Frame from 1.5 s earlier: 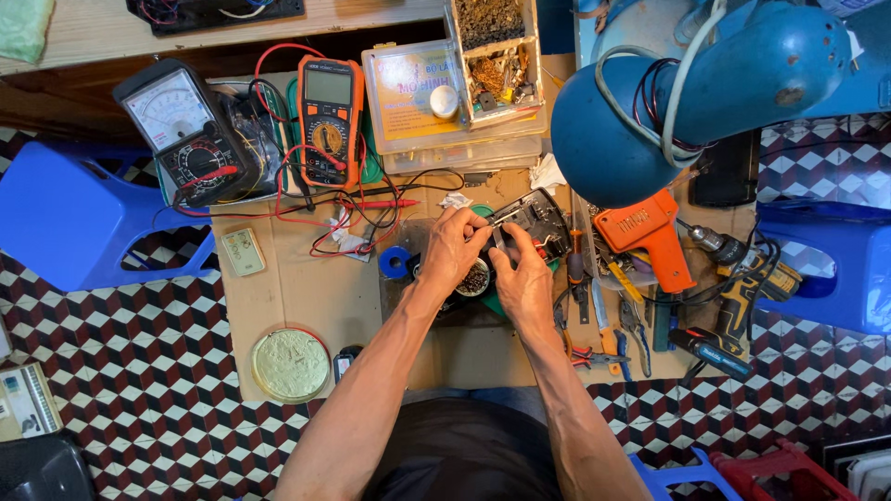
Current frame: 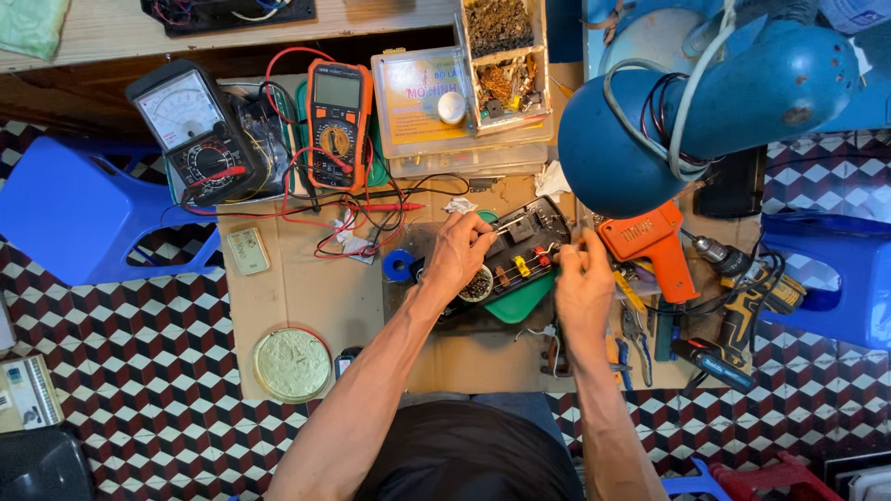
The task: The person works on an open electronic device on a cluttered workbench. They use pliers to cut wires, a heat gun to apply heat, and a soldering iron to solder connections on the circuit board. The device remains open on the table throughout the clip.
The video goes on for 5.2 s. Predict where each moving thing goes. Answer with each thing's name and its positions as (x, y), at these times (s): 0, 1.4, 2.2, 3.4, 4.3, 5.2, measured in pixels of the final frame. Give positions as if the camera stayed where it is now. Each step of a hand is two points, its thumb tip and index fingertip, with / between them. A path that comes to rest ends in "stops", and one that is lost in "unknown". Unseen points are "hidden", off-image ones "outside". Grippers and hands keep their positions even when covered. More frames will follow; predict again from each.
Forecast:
utility knife with dark green handle: hidden (516, 297) (531, 289) (525, 290) (541, 289) (538, 289)
right hand: (567, 248)/(581, 229) (511, 241)/(509, 240) (529, 263)/(516, 268) (518, 259)/(508, 270) (526, 263)/(520, 277) (526, 262)/(517, 274)

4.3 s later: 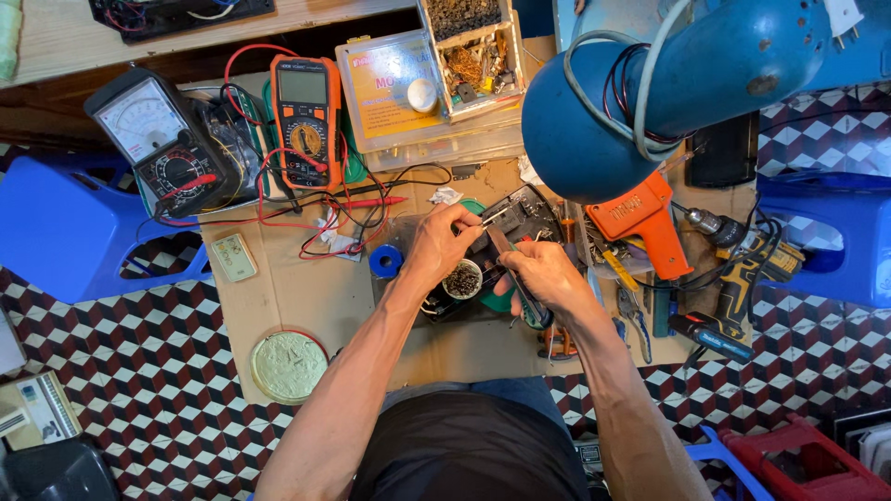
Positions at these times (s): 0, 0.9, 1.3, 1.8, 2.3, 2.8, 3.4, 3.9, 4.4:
small round metal tin of screws: (462, 280) (462, 280) (462, 280) (462, 280) (462, 280) (462, 280) (512, 346) (509, 364) (483, 266)
utility knife with dark green handle: (519, 283) (517, 283) (520, 278) (513, 279) (584, 306) (539, 356) (597, 323) (575, 308) (587, 315)
left hand: (478, 229)/(473, 221) (480, 229)/(472, 224) (478, 228)/(472, 222) (476, 229)/(469, 223) (472, 225)/(473, 224) (418, 379)/(419, 357) (485, 361)/(512, 325) (503, 365)/(509, 345) (461, 265)/(447, 250)
right hand: (503, 256)/(499, 271) (503, 256)/(496, 268) (505, 253)/(503, 267) (497, 255)/(494, 270) (576, 278)/(566, 294) (539, 362)/(536, 364) (598, 330)/(621, 292) (572, 308)/(578, 286) (595, 249)/(592, 238)

